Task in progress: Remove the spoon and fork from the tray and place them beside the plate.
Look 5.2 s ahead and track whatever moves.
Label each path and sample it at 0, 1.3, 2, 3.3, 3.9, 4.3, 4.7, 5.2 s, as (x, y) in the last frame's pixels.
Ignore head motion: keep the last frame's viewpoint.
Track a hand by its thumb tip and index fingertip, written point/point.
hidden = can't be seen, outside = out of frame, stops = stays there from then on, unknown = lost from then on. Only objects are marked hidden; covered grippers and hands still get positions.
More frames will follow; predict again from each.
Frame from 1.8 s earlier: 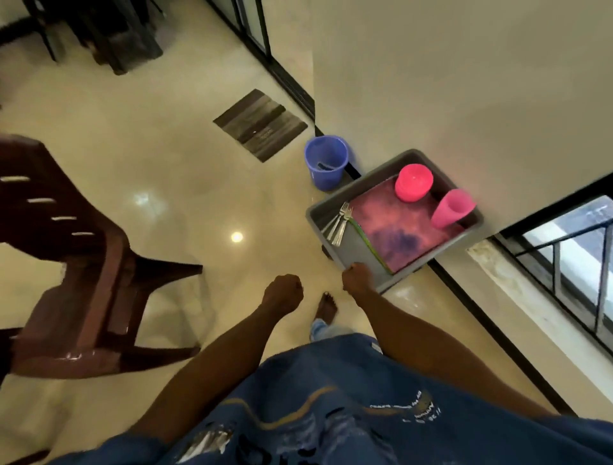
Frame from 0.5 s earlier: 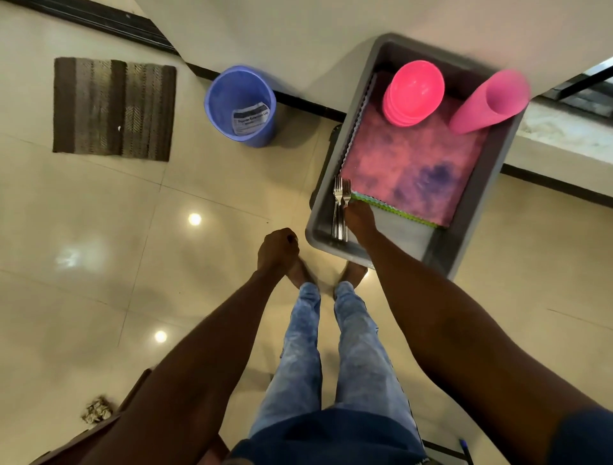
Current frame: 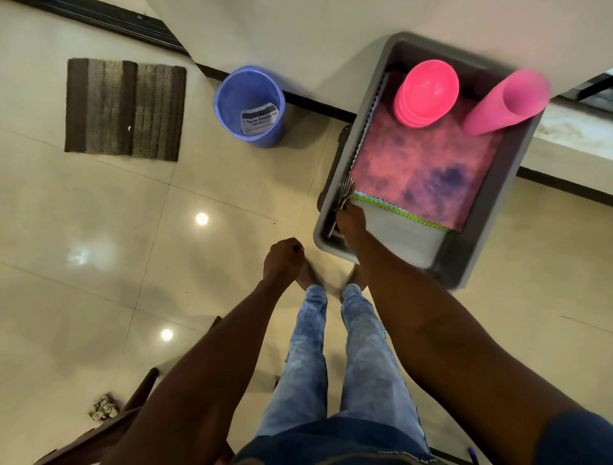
left hand: (295, 250)/(301, 251) (474, 370)/(470, 358) outside outside outside outside outside outside
right hand: (337, 216)/(337, 213) (456, 370)/(454, 362) outside outside outside outside outside outside

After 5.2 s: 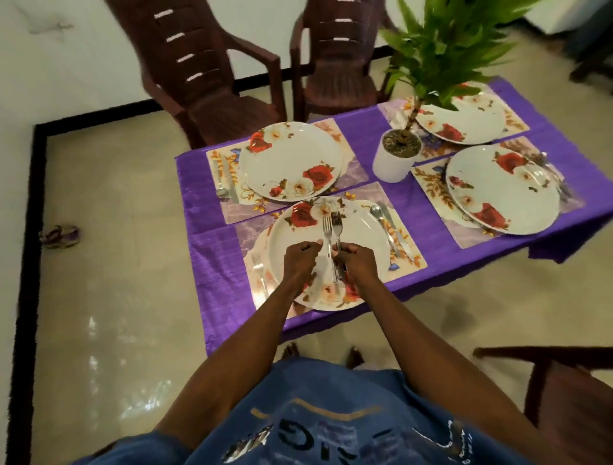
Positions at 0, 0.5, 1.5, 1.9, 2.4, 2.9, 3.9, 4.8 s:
steel fork: hidden (420, 247) (443, 206) (443, 210) (440, 212) stops
steel fork: hidden hidden (496, 186) (489, 187) (493, 185) (489, 181) (591, 142) outside
left hand: (320, 240)/(322, 250) (419, 244)/(420, 247) (446, 209)/(451, 207) (444, 211)/(452, 209) (443, 211)/(443, 209) (447, 203)/(440, 204) (570, 136)/(573, 148) outside
right hand: (334, 255)/(331, 248) (428, 256)/(427, 246) (499, 200)/(492, 196) (493, 199)/(485, 194) (496, 196)/(489, 192) (490, 191)/(483, 187) (591, 150)/(588, 146) outside

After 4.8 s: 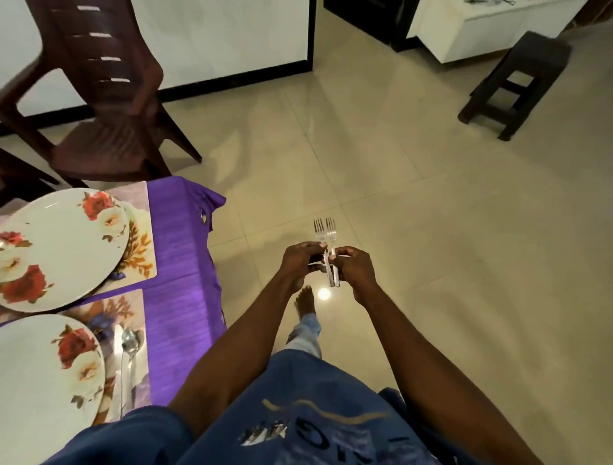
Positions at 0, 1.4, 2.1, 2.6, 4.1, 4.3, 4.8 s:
steel fork: (324, 249) (138, 135) (74, 205) (135, 212) (137, 217) stops
steel fork: (333, 249) (132, 101) (43, 189) (70, 221) (76, 226) (69, 225) outside
left hand: (326, 249)/(326, 250) (128, 132)/(128, 132) (74, 204)/(74, 200) (133, 214)/(128, 212) (138, 219)/(137, 217) (131, 215)/(128, 213) outside/(3, 240)
right hand: (330, 263)/(329, 259) (130, 112)/(130, 108) (63, 190)/(62, 187) (76, 216)/(85, 216) (74, 221)/(84, 222) (70, 220)/(75, 223) outside

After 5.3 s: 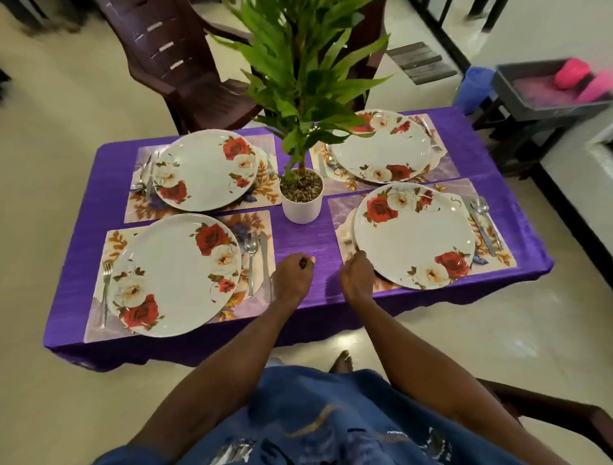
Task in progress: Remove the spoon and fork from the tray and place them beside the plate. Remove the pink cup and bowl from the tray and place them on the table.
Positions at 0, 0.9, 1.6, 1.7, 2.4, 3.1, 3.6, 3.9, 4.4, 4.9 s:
left hand: (310, 258)/(310, 268) (304, 259)/(304, 267) (307, 269)/(307, 273) (308, 268)/(307, 273) (382, 258)/(381, 258) (593, 298)/(586, 297) outside outside outside outside/(612, 153)
right hand: (349, 264)/(351, 262) (340, 268)/(348, 257) (345, 270)/(348, 260) (344, 269)/(348, 261) (418, 281)/(417, 281) outside/(607, 325) outside outside outside outside

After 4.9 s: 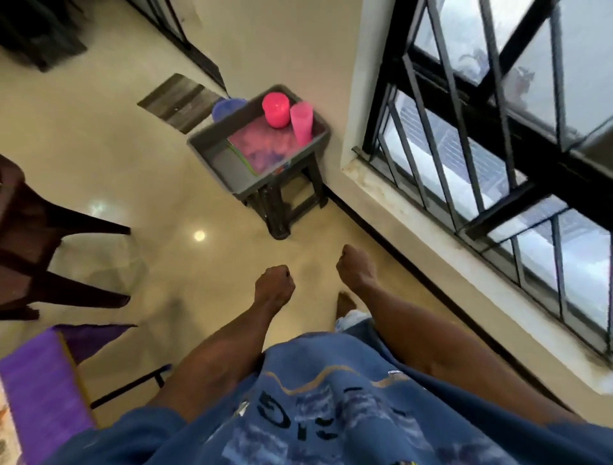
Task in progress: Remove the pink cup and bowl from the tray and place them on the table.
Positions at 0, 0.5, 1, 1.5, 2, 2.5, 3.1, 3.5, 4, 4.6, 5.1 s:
stack of pink bowls: (277, 109) (277, 109) (277, 109) (277, 109) (276, 110) (267, 106) (207, 106) (182, 133) (170, 147) (206, 128) (230, 124)
left hand: (287, 276)/(286, 279) (276, 200)/(278, 203) (229, 138)/(231, 143) (255, 115)/(250, 119) (271, 107)/(268, 113) (262, 102)/(263, 104) (200, 94)/(205, 107) (174, 129)/(176, 139) (163, 142)/(165, 154) (199, 123)/(197, 131) (225, 121)/(222, 128)
right hand: (347, 260)/(343, 261) (320, 181)/(318, 183) (271, 134)/(273, 138) (274, 90)/(283, 92) (282, 104)/(284, 110) (274, 101)/(279, 108) (212, 100)/(218, 105) (181, 121)/(189, 126) (175, 137)/(180, 139) (215, 123)/(221, 124) (241, 122)/(248, 125)

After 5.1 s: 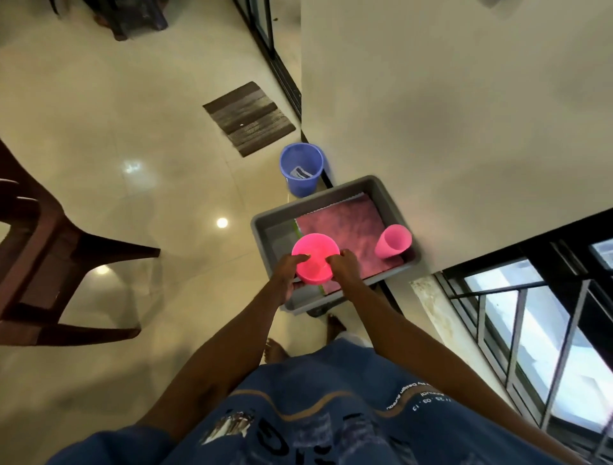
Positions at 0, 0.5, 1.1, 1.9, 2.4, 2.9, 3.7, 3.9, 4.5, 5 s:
stack of pink bowls: (315, 258) (335, 246) (334, 238) (329, 244) (329, 244) hidden hidden hidden hidden hidden
stack of pink cups: (393, 242) (393, 242) (390, 241) (322, 222) (60, 363) outside outside outside outside outside
left hand: (312, 258)/(303, 255) (331, 256)/(322, 251) (336, 240)/(320, 248) (323, 234)/(304, 218) (92, 358)/(46, 370) outside outside outside outside outside
right hand: (330, 260)/(335, 256) (376, 235)/(381, 243) (386, 250)/(393, 250) (333, 228)/(333, 224) (53, 352)/(75, 338) outside outside outside outside outside

